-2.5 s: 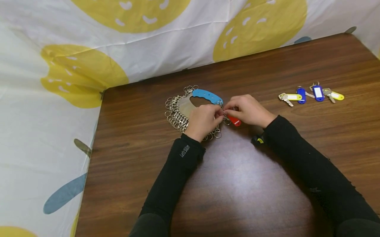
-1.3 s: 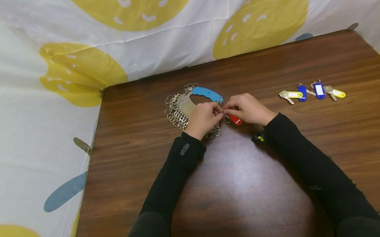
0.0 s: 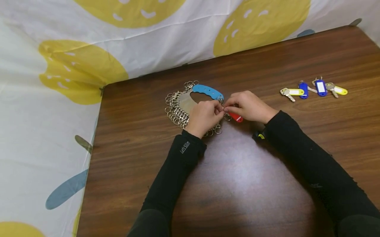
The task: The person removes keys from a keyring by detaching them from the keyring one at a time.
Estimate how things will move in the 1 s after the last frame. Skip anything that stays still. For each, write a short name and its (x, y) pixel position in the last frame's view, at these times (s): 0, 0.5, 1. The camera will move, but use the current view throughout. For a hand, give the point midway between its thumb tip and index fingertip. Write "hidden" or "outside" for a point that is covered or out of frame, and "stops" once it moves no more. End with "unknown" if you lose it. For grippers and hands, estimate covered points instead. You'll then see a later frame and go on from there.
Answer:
key with red tag: (235, 117) (235, 116) (253, 108)
right hand: (219, 111) (219, 110) (237, 101)

